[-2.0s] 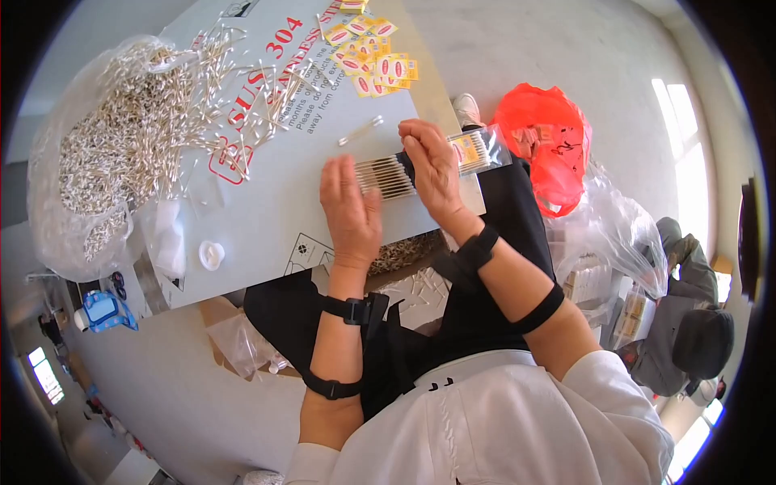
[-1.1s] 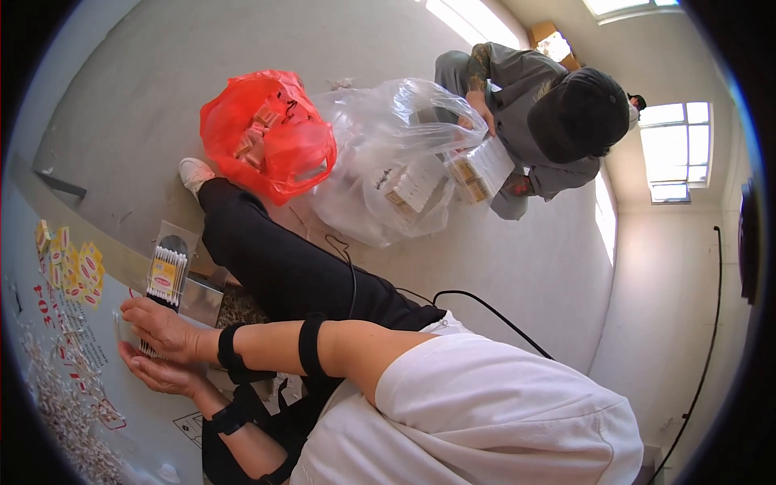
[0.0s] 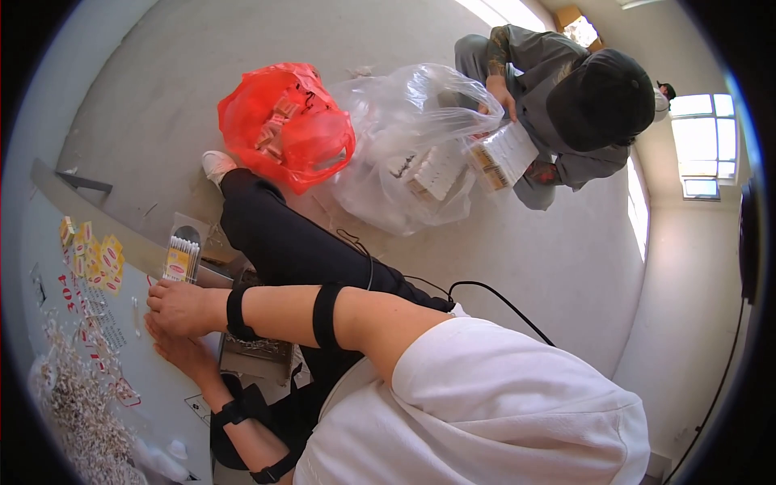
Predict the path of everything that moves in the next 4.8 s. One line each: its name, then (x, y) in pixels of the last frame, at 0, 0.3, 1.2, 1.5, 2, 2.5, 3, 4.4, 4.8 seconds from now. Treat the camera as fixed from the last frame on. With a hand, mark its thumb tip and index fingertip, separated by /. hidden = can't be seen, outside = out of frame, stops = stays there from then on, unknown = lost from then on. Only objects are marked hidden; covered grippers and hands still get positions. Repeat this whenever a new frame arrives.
small clear swab packet with yellow label: (182, 257) (182, 257) (178, 276) (177, 276) (177, 277) (184, 262) (177, 265) stops
neat row of wooden cotton swabs: (168, 322) (171, 318) (180, 298) (181, 290) (181, 282) (175, 296) (184, 270) hidden hidden
left hand: (180, 326)/(152, 316) (186, 320)/(154, 316) (192, 308)/(156, 300) (195, 299)/(159, 289) (195, 285)/(160, 277) (151, 312)/(139, 299) (158, 284)/(142, 274) (179, 416)/(173, 405) (176, 417)/(176, 409)
right hand: (172, 327)/(160, 317) (187, 317)/(172, 311) (189, 267)/(167, 249) (189, 268)/(167, 250) (190, 266)/(168, 252) (178, 230)/(174, 227) (179, 229)/(175, 232) (126, 323)/(117, 322) (247, 405)/(216, 408)

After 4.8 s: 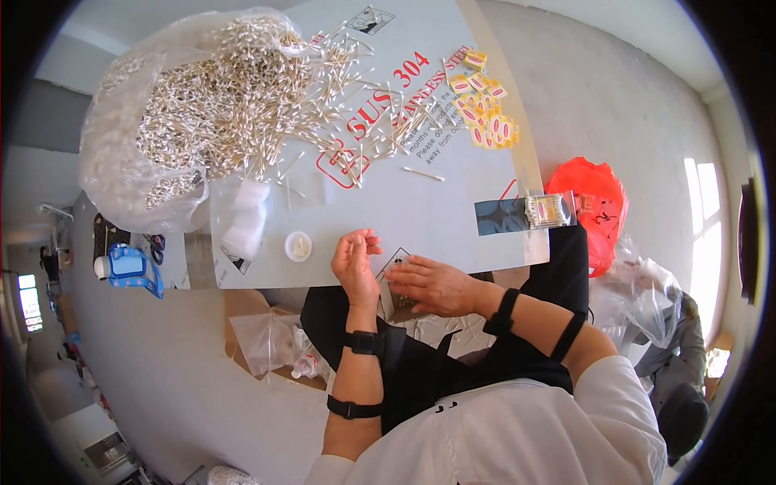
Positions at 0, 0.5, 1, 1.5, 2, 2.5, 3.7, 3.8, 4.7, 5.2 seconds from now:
loose heap of cotton swabs: (403, 127) (403, 127) (402, 129) (396, 132) (414, 128) (391, 164) (407, 151) stops
left hand: (358, 235)/(366, 232) (383, 146)/(375, 123) (373, 159)/(368, 149) (385, 153)/(365, 140) (416, 133)/(402, 124) (378, 171)/(365, 155) (297, 116)/(293, 110) (314, 122)/(310, 114) (336, 107)/(335, 98) (262, 134)/(244, 109)
right hand: (416, 309)/(396, 278) (440, 227)/(440, 202) (434, 158)/(450, 117) (423, 187)/(429, 152) (420, 171)/(422, 167) (449, 201)/(448, 177) (454, 205)/(454, 182) (453, 205)/(453, 183) stops

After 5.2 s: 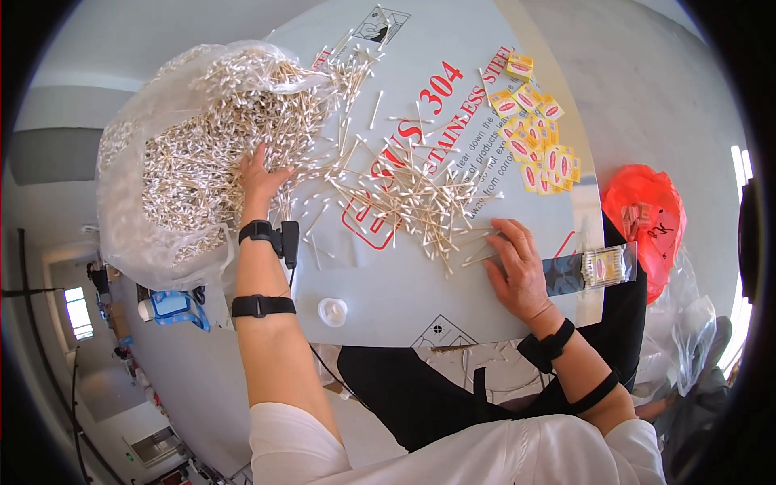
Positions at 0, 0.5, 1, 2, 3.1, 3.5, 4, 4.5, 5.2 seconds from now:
loose heap of cotton swabs: (424, 202) (424, 202) (433, 191) (439, 172) stops
small bunch of cotton swabs: (474, 245) (474, 245) (474, 245) (473, 253) (502, 290) (512, 291) stops
left hand: (286, 171)/(261, 145) (294, 150)/(278, 135) (416, 215)/(383, 172) (438, 263)/(415, 245) (476, 270)/(470, 250) (434, 250)/(420, 247) (444, 277)/(440, 275) (452, 262)/(452, 246) (470, 246)/(470, 244)
right hand: (497, 264)/(495, 240) (496, 261)/(495, 238) (489, 259)/(490, 233) (495, 251)/(496, 241) (531, 269)/(533, 246) (537, 271)/(539, 249) (523, 284)/(528, 263) (537, 263)/(544, 241) (523, 231)/(523, 217)

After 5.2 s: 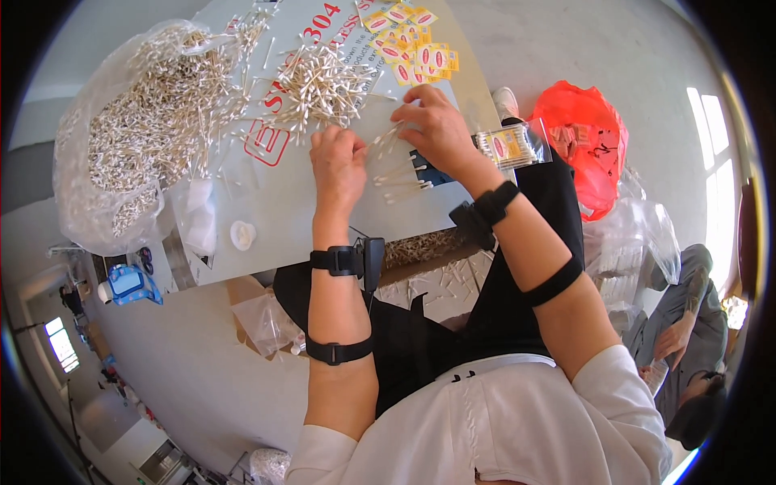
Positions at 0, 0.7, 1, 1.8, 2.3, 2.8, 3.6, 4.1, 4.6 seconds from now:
left hand: (362, 153)/(358, 149) (341, 190)/(330, 176) (337, 205)/(331, 200) (367, 140)/(364, 135) (380, 148)/(377, 144) (342, 164)/(336, 149) (373, 149)/(361, 167) (533, 286)/(538, 273) (535, 286)/(532, 275)
right hand: (409, 127)/(404, 112) (430, 232)/(430, 219) (422, 180)/(421, 150) (428, 163)/(428, 136) (418, 138)/(409, 123) (418, 141)/(412, 122) (504, 200)/(508, 200) (542, 205)/(545, 200) (538, 202)/(537, 197)

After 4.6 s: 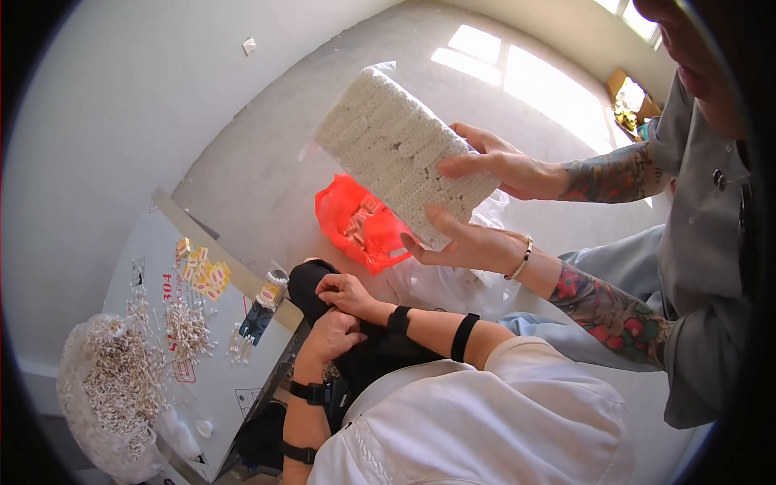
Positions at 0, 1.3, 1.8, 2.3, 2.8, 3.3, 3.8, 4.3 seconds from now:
large wrapped pack of cotton swabs: (406, 155) (296, 235) (177, 346) (189, 401) (188, 409) (186, 409) (185, 409) (187, 417)
left hand: (361, 340)/(354, 336) (291, 257)/(273, 224) (178, 358)/(166, 344) (214, 405)/(192, 395) (218, 407)/(190, 409) (220, 406)/(188, 413) (217, 408)/(187, 412) (220, 401)/(190, 409)
right hand: (322, 297)/(320, 295) (323, 280)/(323, 281) (268, 311)/(243, 282) (239, 397)/(211, 343) (242, 403)/(209, 361) (237, 407)/(209, 370) (237, 405)/(207, 369) (286, 415)/(246, 412)

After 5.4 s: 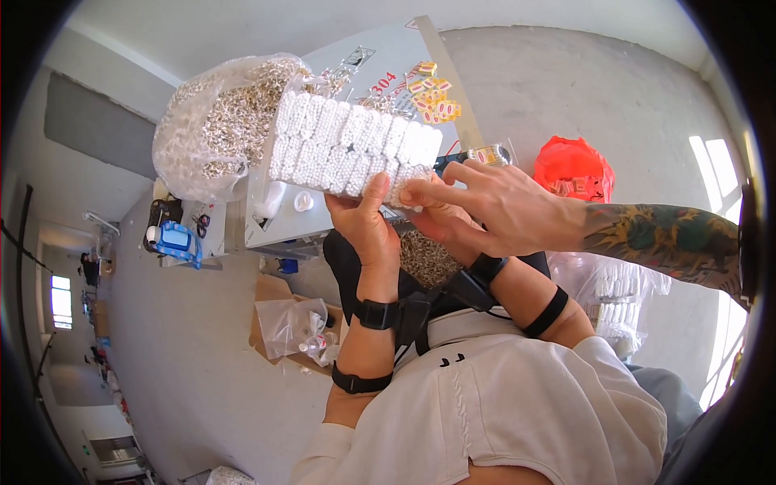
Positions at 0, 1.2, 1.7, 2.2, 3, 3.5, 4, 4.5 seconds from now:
large wrapped pack of cotton swabs: (354, 148) (363, 139) (368, 140) (354, 152) (349, 194) (357, 203) (372, 218) (400, 262)
left hand: (381, 174)/(345, 161) (396, 179)/(346, 154) (378, 181)/(330, 162) (275, 184)/(258, 176) (308, 239)/(303, 223) (335, 257)/(315, 239) (286, 268)/(329, 230) (349, 237)/(355, 216)
right hand: (465, 224)/(442, 195) (407, 195)/(408, 136) (413, 188)/(411, 142) (416, 175)/(399, 142) (395, 205)/(395, 150) (416, 169)/(398, 155) (416, 163)/(400, 153) (396, 194)/(385, 192)

